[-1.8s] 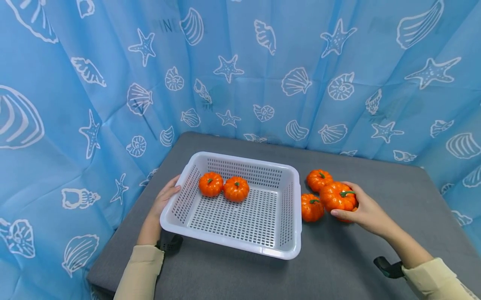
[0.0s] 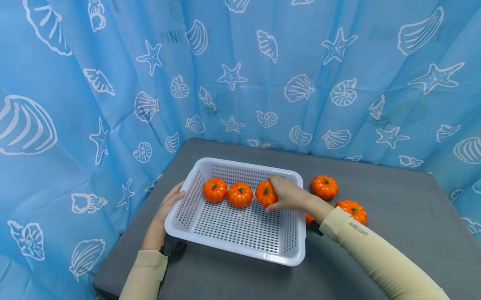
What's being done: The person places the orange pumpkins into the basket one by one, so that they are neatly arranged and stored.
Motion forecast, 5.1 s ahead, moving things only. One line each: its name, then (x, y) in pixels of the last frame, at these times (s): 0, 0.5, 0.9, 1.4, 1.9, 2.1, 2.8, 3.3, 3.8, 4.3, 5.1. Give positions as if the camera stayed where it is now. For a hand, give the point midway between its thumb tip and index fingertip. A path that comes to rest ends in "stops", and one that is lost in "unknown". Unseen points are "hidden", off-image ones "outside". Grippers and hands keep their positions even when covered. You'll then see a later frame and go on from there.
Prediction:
right hand: (270, 194) (266, 199) (266, 201) (266, 199) (267, 198) (268, 199) (270, 199) (273, 187) (296, 176) (345, 188) (359, 212)

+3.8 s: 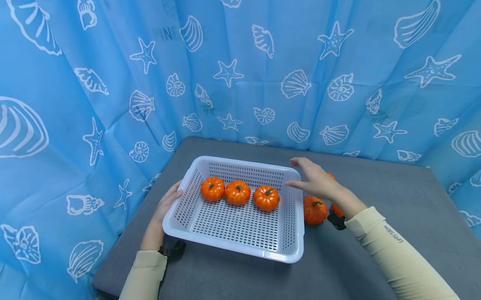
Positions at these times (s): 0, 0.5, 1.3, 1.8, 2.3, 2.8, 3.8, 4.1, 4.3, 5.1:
small orange pumpkin: (340, 211) (340, 211) (348, 208) (347, 208) (348, 208) (350, 207) (331, 176) (314, 165) (302, 160) (249, 160)
right hand: (293, 173) (343, 185) (357, 208) (354, 208) (354, 208) (356, 207) (336, 173) (318, 163) (306, 158) (250, 159)

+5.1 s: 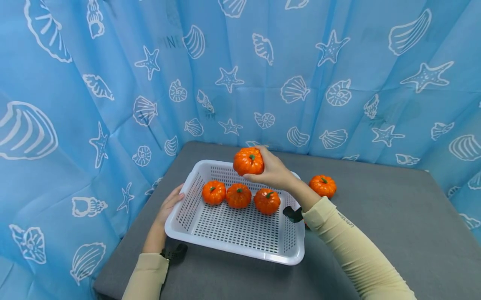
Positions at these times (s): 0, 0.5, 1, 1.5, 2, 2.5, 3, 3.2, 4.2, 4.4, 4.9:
small orange pumpkin: (249, 162) (220, 176) (208, 196) (202, 213) (201, 219) stops
right hand: (251, 162) (223, 176) (210, 196) (205, 213) (205, 219) (205, 219) (206, 219) (208, 220) (205, 205) (210, 194) (239, 166)

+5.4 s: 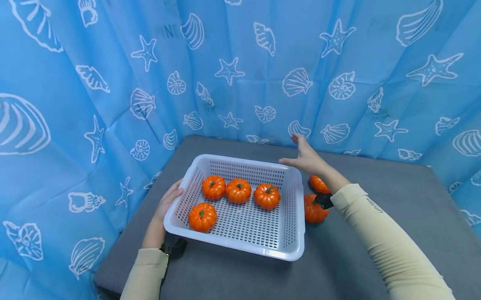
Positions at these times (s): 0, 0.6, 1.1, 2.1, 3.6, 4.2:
small orange pumpkin: (319, 184) (319, 184) (322, 182) (323, 181) (310, 157) (283, 150)
right hand: (291, 147) (324, 161) (329, 174) (329, 179) (315, 155) (285, 149)

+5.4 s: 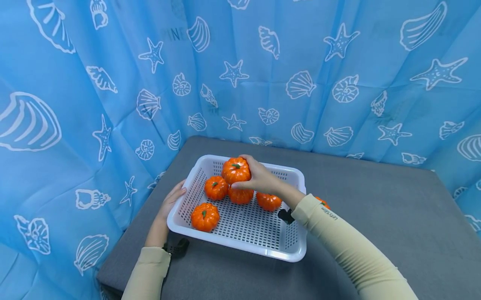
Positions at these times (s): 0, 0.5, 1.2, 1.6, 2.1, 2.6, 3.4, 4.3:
small orange pumpkin: (237, 171) (231, 194) (233, 217) stops
right hand: (239, 171) (233, 195) (236, 215) (235, 216) (237, 218) (236, 215) (287, 176) (322, 205)

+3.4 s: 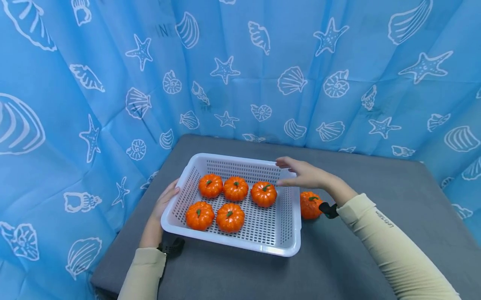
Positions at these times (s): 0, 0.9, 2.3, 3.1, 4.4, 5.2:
small orange pumpkin: (310, 206) (310, 204) (312, 193) (304, 173) (259, 219) (257, 220)
right hand: (280, 173) (315, 200) (316, 192) (307, 173) (262, 219) (261, 221)

